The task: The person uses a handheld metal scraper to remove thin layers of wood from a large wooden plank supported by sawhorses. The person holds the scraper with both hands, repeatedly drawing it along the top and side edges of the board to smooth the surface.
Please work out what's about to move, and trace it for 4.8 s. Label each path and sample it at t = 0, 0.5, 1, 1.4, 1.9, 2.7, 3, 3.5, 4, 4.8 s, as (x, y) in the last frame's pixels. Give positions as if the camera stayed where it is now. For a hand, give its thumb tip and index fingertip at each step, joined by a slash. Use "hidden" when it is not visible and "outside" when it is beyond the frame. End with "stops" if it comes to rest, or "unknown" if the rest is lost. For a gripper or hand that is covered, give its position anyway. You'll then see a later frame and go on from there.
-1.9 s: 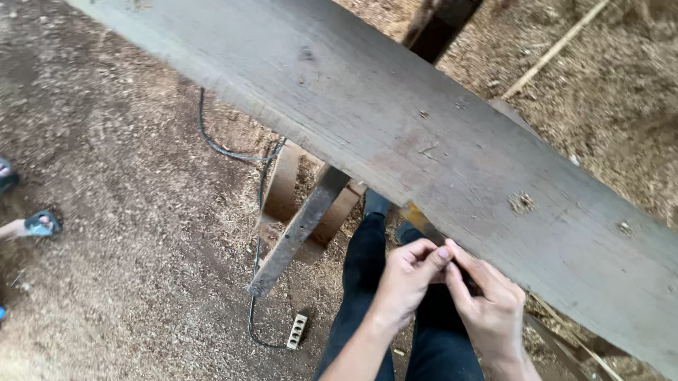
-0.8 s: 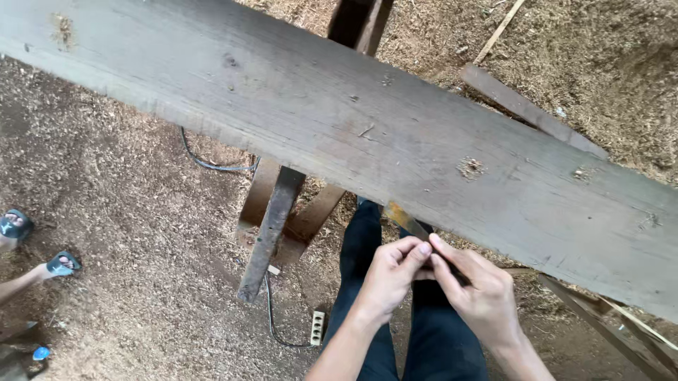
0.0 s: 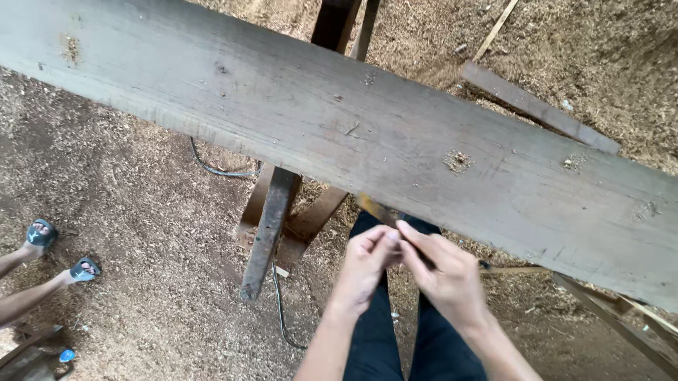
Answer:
rusty metal scraper with dark handle: (391, 221) (380, 218) (359, 214) (339, 193) (335, 202) (302, 194) (316, 201) (316, 196) (292, 190) (289, 179)
left hand: (395, 236)/(408, 240) (387, 232)/(399, 239) (367, 225)/(379, 232) (349, 209)/(362, 213) (343, 214)/(354, 224) (306, 209)/(320, 216) (313, 213)/(326, 220) (312, 195)/(323, 205) (294, 188)/(307, 200) (285, 183)/(296, 192)
right hand: (405, 250)/(406, 222) (391, 247)/(390, 221) (362, 233)/(361, 207) (351, 221)/(348, 197) (350, 229)/(347, 204) (312, 221)/(313, 198) (325, 222)/(332, 197) (330, 216)/(344, 190) (307, 209)/(312, 189) (294, 198)/(301, 176)

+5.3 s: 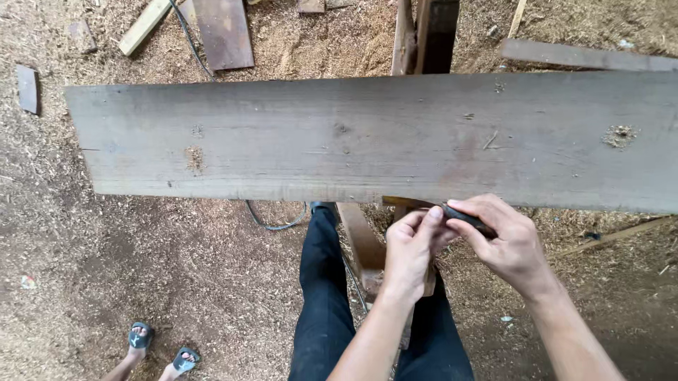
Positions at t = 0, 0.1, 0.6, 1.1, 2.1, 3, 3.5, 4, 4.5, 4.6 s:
rusty metal scraper with dark handle: (436, 208) (430, 207) (447, 220) (429, 215) (438, 221) (400, 212) (393, 211) (389, 220) (404, 217) (394, 211)
left hand: (434, 209)/(445, 213) (425, 211)/(435, 211) (443, 224)/(452, 227) (431, 211)/(444, 224) (437, 215)/(450, 231) (398, 209)/(410, 220) (391, 210)/(407, 213) (384, 217)/(399, 212) (404, 220)/(415, 223) (392, 210)/(404, 214)
right hand: (455, 221)/(455, 200) (442, 225)/(438, 204) (457, 232)/(455, 210) (450, 229)/(449, 208) (454, 232)/(451, 210) (412, 227)/(408, 205) (409, 229)/(406, 207) (397, 235)/(393, 215) (418, 236)/(415, 212) (407, 222)/(405, 201)

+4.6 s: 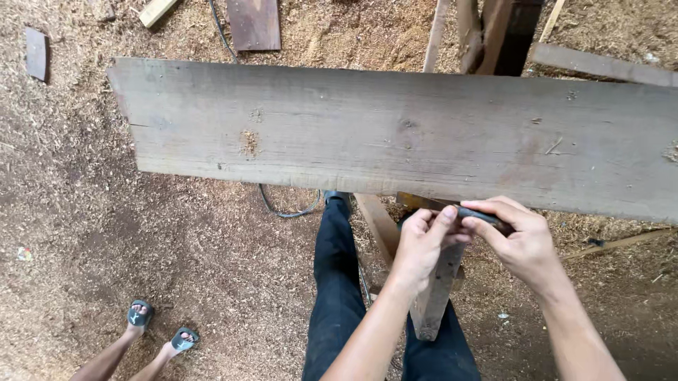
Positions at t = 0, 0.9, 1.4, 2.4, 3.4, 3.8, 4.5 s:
rusty metal scraper with dark handle: (449, 210) (429, 209) (418, 209) (412, 206) (433, 214) (413, 209) (386, 211)
left hand: (446, 209)/(456, 213) (415, 207)/(425, 216) (428, 216)/(444, 213) (424, 217)/(437, 213) (368, 200)/(379, 213) (362, 244)/(355, 220) (394, 213)/(410, 220)
right hand: (466, 222)/(464, 201) (444, 222)/(439, 203) (437, 224)/(434, 209) (433, 220)/(427, 202) (446, 232)/(449, 220) (430, 227)/(431, 211) (402, 221)/(402, 200)

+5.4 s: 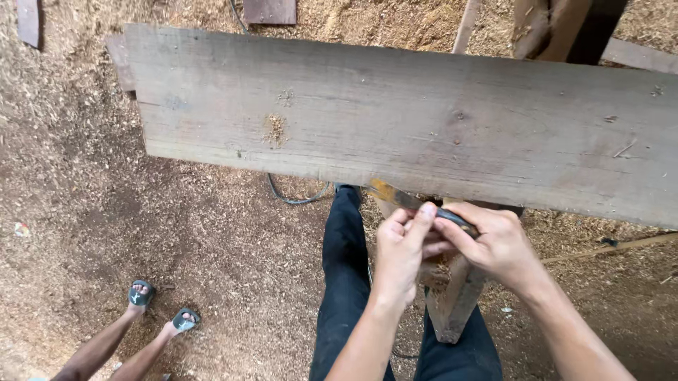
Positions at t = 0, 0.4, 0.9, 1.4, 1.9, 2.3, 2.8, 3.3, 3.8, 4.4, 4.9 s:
rusty metal scraper with dark handle: (423, 207) (417, 200) (468, 207) (423, 216) (463, 212) (416, 213) (382, 202) (382, 199) (381, 198) (373, 197) (422, 205)
left hand: (423, 209)/(432, 215) (416, 205)/(424, 206) (378, 192)/(393, 193) (365, 198)/(373, 215) (367, 189)/(377, 197) (361, 192)/(369, 198) (380, 236)/(388, 217) (380, 203)/(389, 209) (384, 199)/(392, 206) (374, 203)/(383, 206) (332, 183)/(341, 181)
right hand: (440, 225)/(436, 206) (432, 217)/(440, 197) (482, 234)/(482, 208) (436, 238)/(443, 212) (471, 231)/(476, 210) (427, 234)/(438, 212) (401, 221)/(407, 204) (397, 216)/(402, 195) (399, 213)/(398, 194) (387, 218)/(390, 199) (437, 225)/(442, 203)

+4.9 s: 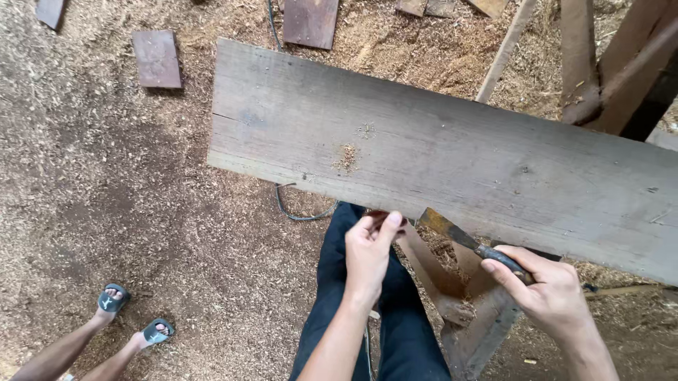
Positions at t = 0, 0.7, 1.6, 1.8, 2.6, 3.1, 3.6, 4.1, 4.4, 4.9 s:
rusty metal scraper with dark handle: (476, 247) (429, 237) (412, 229) (415, 228) (464, 252) (427, 236) (429, 240) (429, 225) (418, 226) (410, 228)
left hand: (393, 216)/(399, 215) (414, 256)/(416, 247) (423, 245)/(440, 242) (424, 243)/(443, 245) (370, 205)/(379, 215) (369, 209)/(376, 222) (359, 238)/(362, 246) (295, 197)/(305, 198) (285, 186)/(298, 194) (297, 216)/(310, 217)
right hand: (492, 268)/(495, 247) (446, 258)/(451, 236) (430, 249)/(429, 230) (432, 249)/(432, 231) (468, 268)/(480, 250) (436, 256)/(442, 233) (435, 262)/(443, 239) (442, 242)/(447, 218) (429, 244)/(435, 224) (415, 244)/(426, 220)

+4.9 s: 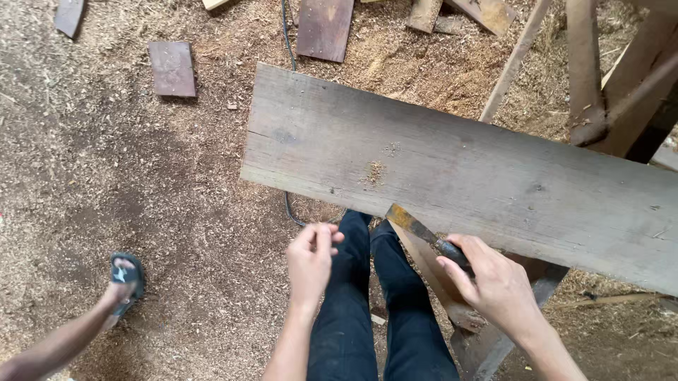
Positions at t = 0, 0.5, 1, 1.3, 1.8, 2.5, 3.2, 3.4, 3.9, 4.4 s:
rusty metal scraper with dark handle: (435, 241) (434, 245) (433, 238) (432, 250) (449, 251) (417, 231) (396, 235) (352, 216) (401, 232) (374, 226)
left hand: (324, 227)/(334, 228) (449, 269)/(455, 268) (446, 256)/(448, 264) (439, 258)/(450, 269) (457, 260)/(467, 275) (423, 245)/(430, 257) (403, 244)/(409, 256) (370, 231)/(379, 243) (354, 229)/(360, 222) (342, 228)/(357, 231)
right hand: (441, 257)/(450, 234) (445, 264)/(447, 242) (448, 259)/(445, 237) (441, 268)/(444, 246) (457, 269)/(460, 245) (423, 252)/(425, 231) (403, 254)/(405, 230) (369, 245)/(370, 222) (407, 250)/(414, 233) (387, 246)/(395, 229)

